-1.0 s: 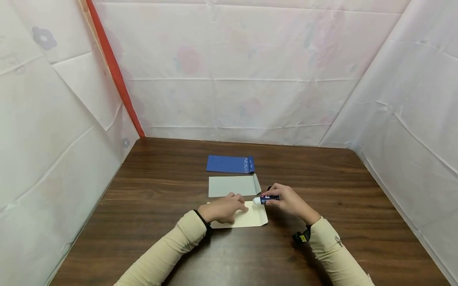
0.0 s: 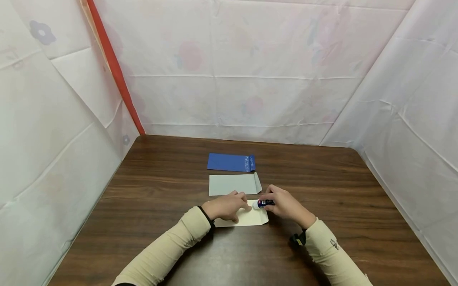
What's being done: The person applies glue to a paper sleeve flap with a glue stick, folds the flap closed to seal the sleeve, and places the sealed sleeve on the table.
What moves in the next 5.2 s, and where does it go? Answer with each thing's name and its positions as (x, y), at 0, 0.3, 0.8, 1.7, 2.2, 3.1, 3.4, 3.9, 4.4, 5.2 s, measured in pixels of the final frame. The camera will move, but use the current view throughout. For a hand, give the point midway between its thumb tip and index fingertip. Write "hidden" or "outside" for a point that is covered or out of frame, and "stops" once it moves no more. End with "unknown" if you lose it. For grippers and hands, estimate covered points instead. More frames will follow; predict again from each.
blue and white glue stick: (264, 203) (265, 209) (267, 206) (264, 215) (264, 209) (262, 208) (262, 217) (263, 221) (265, 217) (271, 206)
right hand: (256, 206) (256, 212) (258, 209) (255, 219) (255, 213) (253, 211) (253, 220) (255, 225) (256, 220) (261, 210)

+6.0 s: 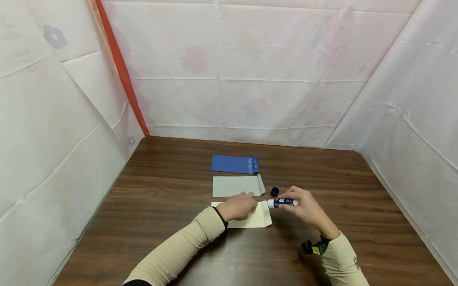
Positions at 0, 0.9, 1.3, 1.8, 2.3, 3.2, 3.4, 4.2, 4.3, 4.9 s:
blue and white glue stick: (283, 203) (289, 200) (290, 200) stops
left hand: (243, 214) (242, 214) (243, 215) (246, 212) (256, 209) (258, 211) (257, 212) (261, 214) (260, 214) (254, 216)
right hand: (272, 204) (278, 202) (280, 201) (283, 199) stops

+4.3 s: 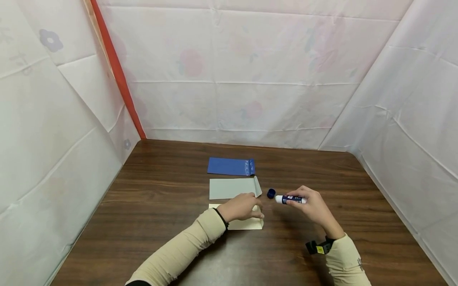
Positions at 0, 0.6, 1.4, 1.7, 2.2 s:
left hand: (257, 215) (251, 217) (250, 220) stops

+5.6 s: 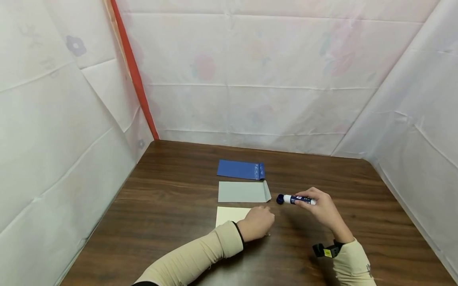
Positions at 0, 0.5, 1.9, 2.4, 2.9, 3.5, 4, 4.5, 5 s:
left hand: (261, 230) (260, 227) (258, 224) (257, 226) (256, 224) (256, 226) (258, 222) (256, 214) (250, 198)

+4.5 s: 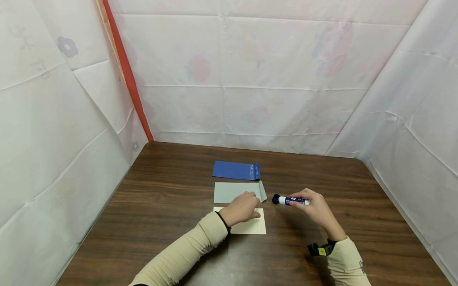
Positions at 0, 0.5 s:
left hand: (252, 214) (246, 198)

